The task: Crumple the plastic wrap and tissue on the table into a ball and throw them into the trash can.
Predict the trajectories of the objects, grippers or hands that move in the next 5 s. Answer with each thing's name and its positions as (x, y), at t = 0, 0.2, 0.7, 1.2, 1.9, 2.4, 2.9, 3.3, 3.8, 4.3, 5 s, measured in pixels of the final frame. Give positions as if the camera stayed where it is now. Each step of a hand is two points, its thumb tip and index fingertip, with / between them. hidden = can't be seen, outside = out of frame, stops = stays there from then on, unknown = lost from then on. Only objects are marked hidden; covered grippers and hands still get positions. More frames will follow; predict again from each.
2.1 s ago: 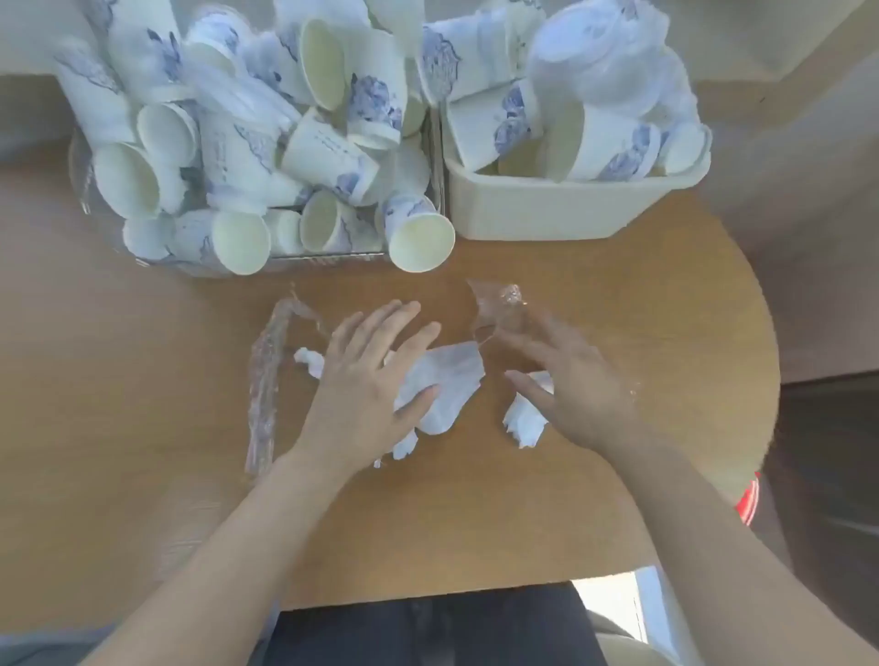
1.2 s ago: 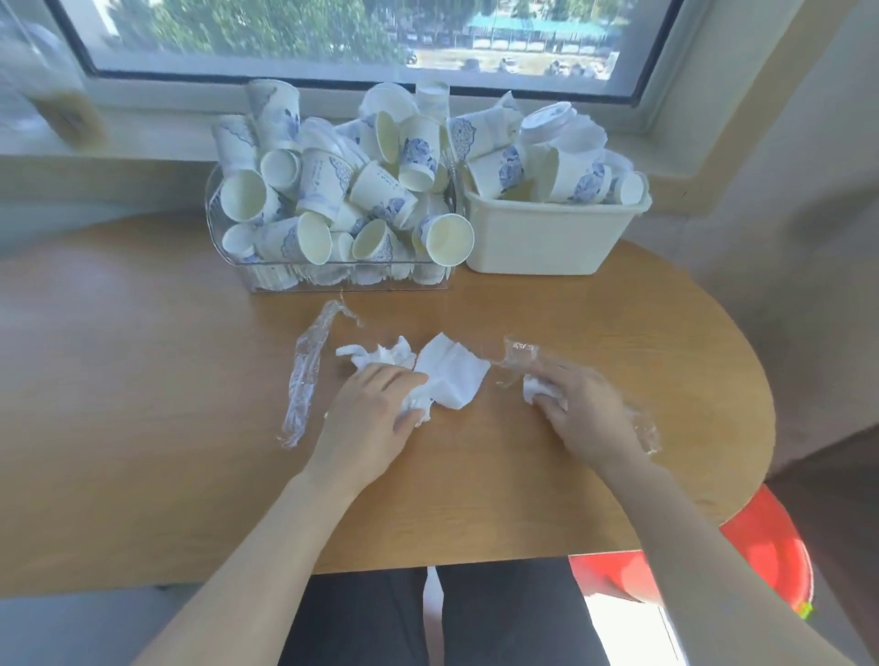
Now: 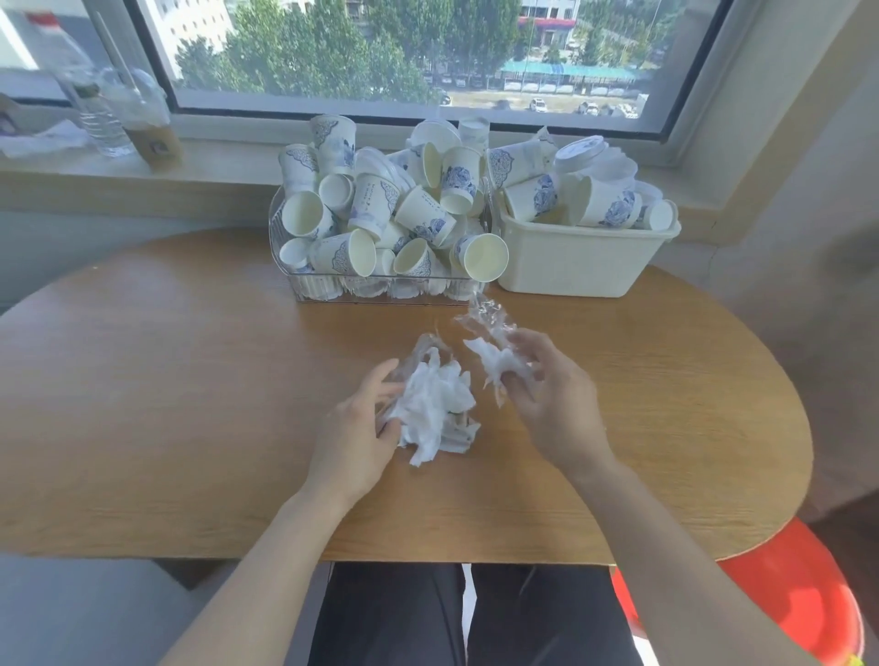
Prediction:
wad of white tissue and clear plastic wrap: (439, 398) (434, 405) (439, 404) (425, 423) (419, 411) (512, 424) (676, 463) (773, 554) (766, 583) (705, 588) (705, 588)
left hand: (394, 421)/(394, 360) (407, 432)/(392, 371) (400, 422)/(412, 387) (423, 448)/(408, 396) (423, 429)/(409, 367) (533, 454)/(532, 383) (744, 510)/(736, 431) outside (802, 608)/(817, 558) (799, 619)/(817, 574) (760, 486)/(787, 426)
right hand: (507, 372)/(508, 337) (450, 399)/(449, 369) (444, 433)/(426, 416) (424, 441)/(401, 373) (405, 418)/(423, 379) (538, 443)/(555, 356) (765, 535)/(798, 447) outside (850, 621)/(863, 591) (812, 619)/(832, 585) (772, 493)/(798, 433)

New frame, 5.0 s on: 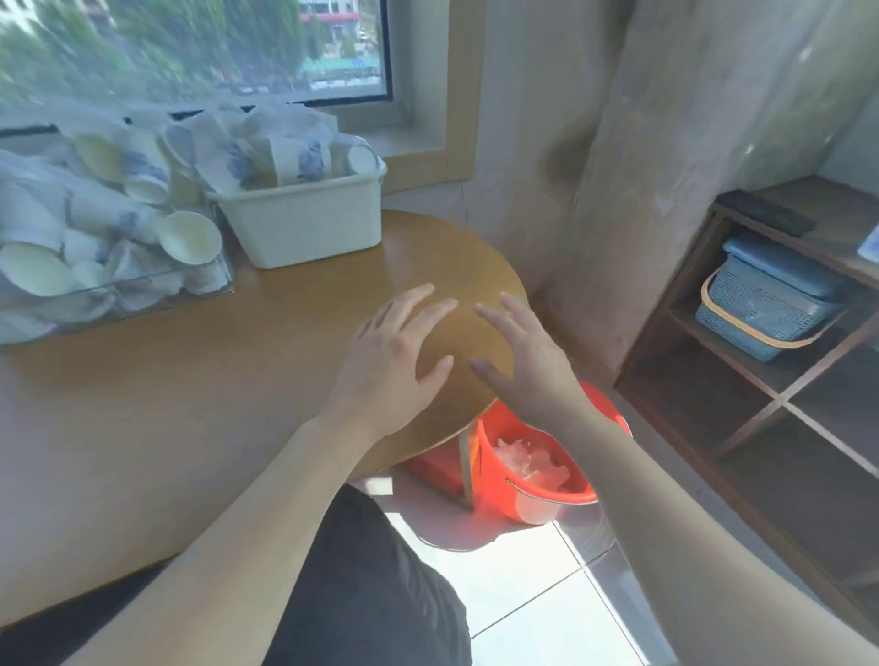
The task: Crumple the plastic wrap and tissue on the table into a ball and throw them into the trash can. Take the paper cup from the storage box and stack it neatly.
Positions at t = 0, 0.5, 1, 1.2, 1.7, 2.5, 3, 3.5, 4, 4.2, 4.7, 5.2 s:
blue-patterned paper cup: (188, 238) (188, 238) (188, 238) (188, 238) (141, 269) (118, 318) (120, 318) (120, 322) (111, 319) (96, 319) outside outside
blue-patterned paper cup: hidden hidden hidden hidden (136, 234) (185, 247) (164, 230) (121, 278) (107, 292) (92, 294) outside outside
left hand: (448, 355)/(451, 299) (206, 354)/(185, 293) (135, 336)/(112, 295) (135, 326)/(109, 283) (142, 323)/(84, 276) (138, 326)/(83, 283) (138, 327)/(90, 285) (143, 327)/(97, 285) (133, 322)/(81, 278) (118, 318)/(71, 276) outside outside
right hand: (472, 358)/(478, 304) (235, 358)/(230, 297) (170, 282)/(194, 221) (167, 266)/(194, 209) (128, 280)/(156, 233) (183, 283)/(183, 266) (178, 260)/(171, 240) (158, 267)/(143, 257) (144, 293)/(128, 288) (130, 292)/(116, 288) (55, 302)/(41, 279) (70, 293)/(66, 290)

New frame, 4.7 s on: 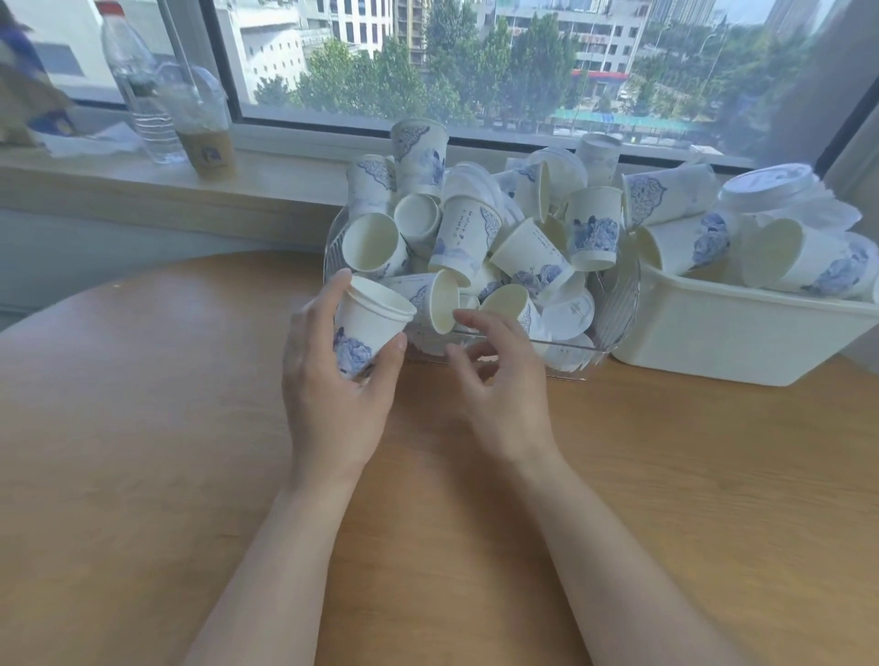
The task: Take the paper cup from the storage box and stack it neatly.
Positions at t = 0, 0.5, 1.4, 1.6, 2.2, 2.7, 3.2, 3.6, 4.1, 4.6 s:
blue-patterned paper cup: (365, 331) (356, 341) (439, 381) (440, 381) (427, 396) (403, 398) (431, 415) (462, 430) (456, 405) (448, 397)
blue-patterned paper cup: (378, 299) (368, 315) hidden hidden hidden hidden hidden hidden hidden hidden
blue-patterned paper cup: (423, 299) (443, 306) (471, 351) (465, 353) (455, 383) (424, 375) hidden hidden hidden hidden
blue-patterned paper cup: (464, 239) (464, 239) (464, 239) (464, 239) (416, 301) (399, 309) (435, 331) (492, 329) (496, 332) (474, 337)
left hand: (394, 336)/(341, 280) (383, 351)/(341, 295) (460, 404)/(442, 324) (458, 403)/(444, 327) (453, 427)/(447, 354) (438, 427)/(375, 346) (462, 453)/(411, 321) (492, 468)/(475, 346) (487, 421)/(455, 330) (479, 406)/(438, 320)
right hand: (451, 347)/(451, 318) (469, 342)/(467, 338) (508, 369)/(496, 359) (495, 374)/(481, 368) (494, 373)/(484, 360) (475, 379)/(472, 354) (480, 372)/(474, 332) (525, 347)/(517, 350) (504, 372)/(527, 319) (506, 369)/(513, 322)

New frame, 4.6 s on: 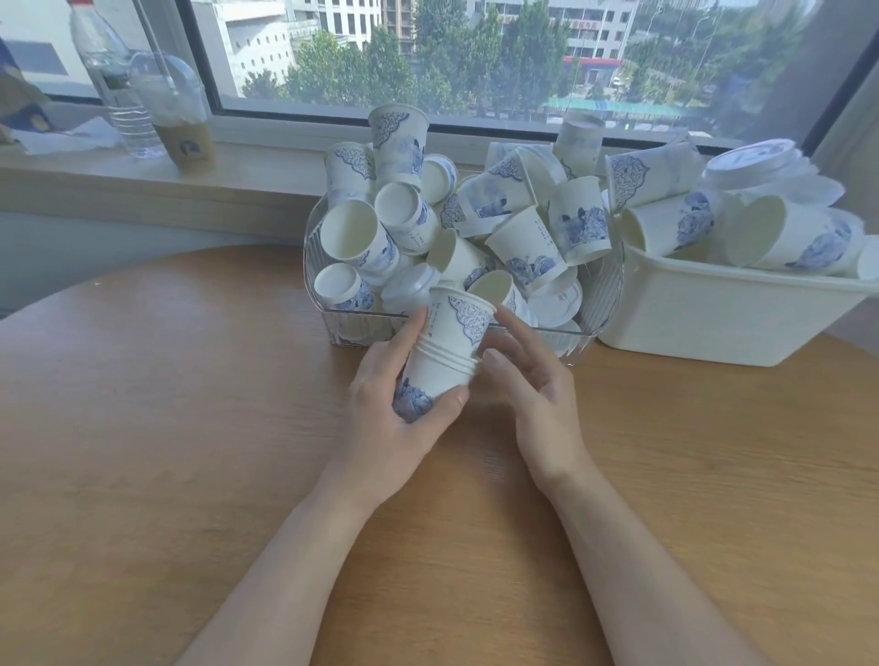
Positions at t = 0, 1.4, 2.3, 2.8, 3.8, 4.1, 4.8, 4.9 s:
blue-patterned paper cup: (430, 384) (442, 383) (434, 377) (430, 378) (433, 381) (432, 382) (351, 344) (332, 340)
blue-patterned paper cup: (456, 324) (465, 352) hidden hidden hidden hidden hidden hidden
blue-patterned paper cup: (500, 295) (525, 288) (479, 314) (449, 340) (459, 342) hidden hidden hidden
blue-patterned paper cup: (525, 249) (525, 249) (525, 249) (525, 249) (550, 283) (482, 311) (338, 295) (313, 291)
left hand: (461, 392)/(419, 308) (469, 399)/(441, 320) (462, 392)/(427, 316) (454, 393)/(432, 318) (456, 396)/(427, 315) (457, 395)/(426, 313) (372, 352)/(328, 286) (353, 348)/(306, 283)
right hand: (487, 355)/(495, 307) (543, 316)/(539, 308) (533, 327)/(516, 327) (491, 348)/(481, 341) (590, 302)/(583, 302) (529, 324)/(521, 329) (433, 291)/(443, 245) (405, 288)/(412, 224)

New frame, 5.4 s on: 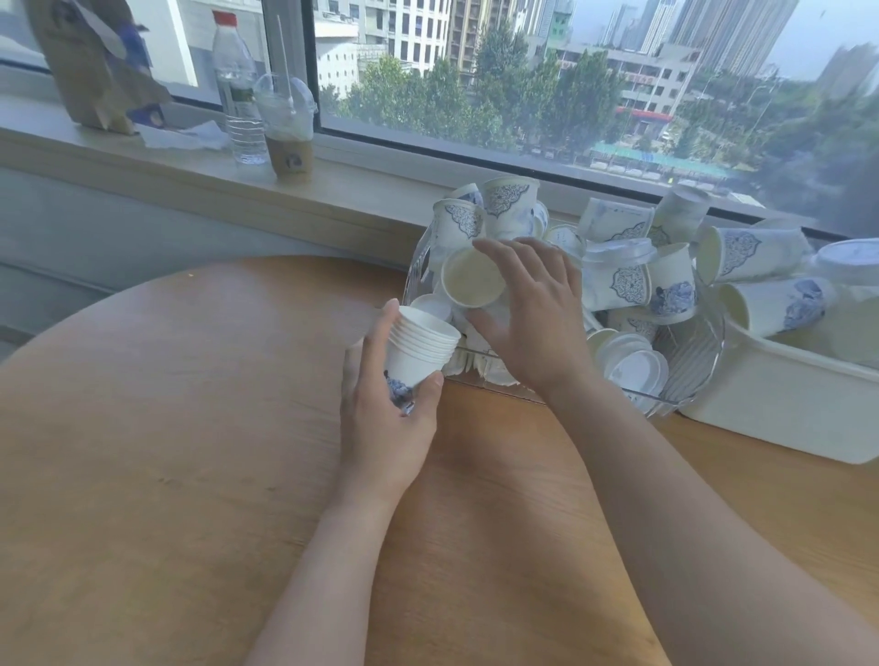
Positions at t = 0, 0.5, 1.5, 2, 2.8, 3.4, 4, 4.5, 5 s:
blue-patterned paper cup: (413, 365) (428, 372) (434, 374) (454, 389) (443, 402) (360, 337) stops
blue-patterned paper cup: (474, 277) (460, 294) (447, 326) hidden hidden hidden hidden hidden hidden
blue-patterned paper cup: (510, 206) (510, 206) (517, 220) (500, 301) (453, 347) (363, 293) stops
blue-patterned paper cup: (527, 282) (527, 282) (527, 282) (527, 282) (527, 282) (527, 282) (527, 282) (524, 280) (448, 319)
left hand: (430, 377)/(390, 304) (450, 376)/(409, 305) (459, 380)/(421, 310) (473, 402)/(446, 316) (472, 395)/(427, 324) (376, 340)/(331, 275) (379, 346)/(317, 283) (450, 381)/(427, 327) (430, 337)/(420, 316)
right hand: (471, 304)/(482, 245) (470, 303)/(488, 253) (496, 213)/(535, 189) (492, 313)/(522, 284) (507, 380)/(520, 341) (513, 382)/(510, 355) (526, 338)/(551, 306) (522, 308)/(548, 269) (466, 377)/(495, 337)

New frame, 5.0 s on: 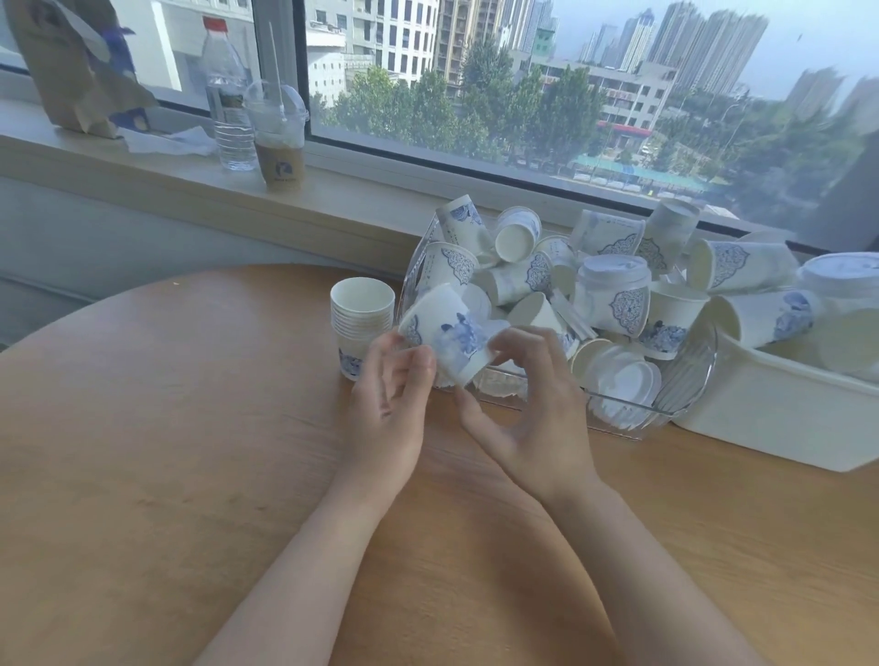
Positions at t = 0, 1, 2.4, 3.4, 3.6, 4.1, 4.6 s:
blue-patterned paper cup: (446, 331) (389, 358) (373, 357) (445, 389) (450, 394) (458, 391) (446, 383)
blue-patterned paper cup: (446, 266) (443, 269) (380, 322) (456, 364) (464, 373) hidden hidden
blue-patterned paper cup: (427, 327) (427, 327) (431, 324) (465, 315) (489, 335) (489, 361) (467, 355)
left hand: (428, 349)/(417, 328) (413, 357)/(365, 314) (395, 361)/(347, 301) (471, 406)/(438, 325) (475, 412)/(454, 337) (488, 412)/(460, 331) (475, 399)/(446, 337)
right hand: (464, 389)/(494, 349) (432, 262)/(472, 253) (413, 342)/(424, 293) (491, 357)/(497, 353) (516, 359)/(509, 366) (528, 377)/(525, 351) (538, 372)/(545, 352)

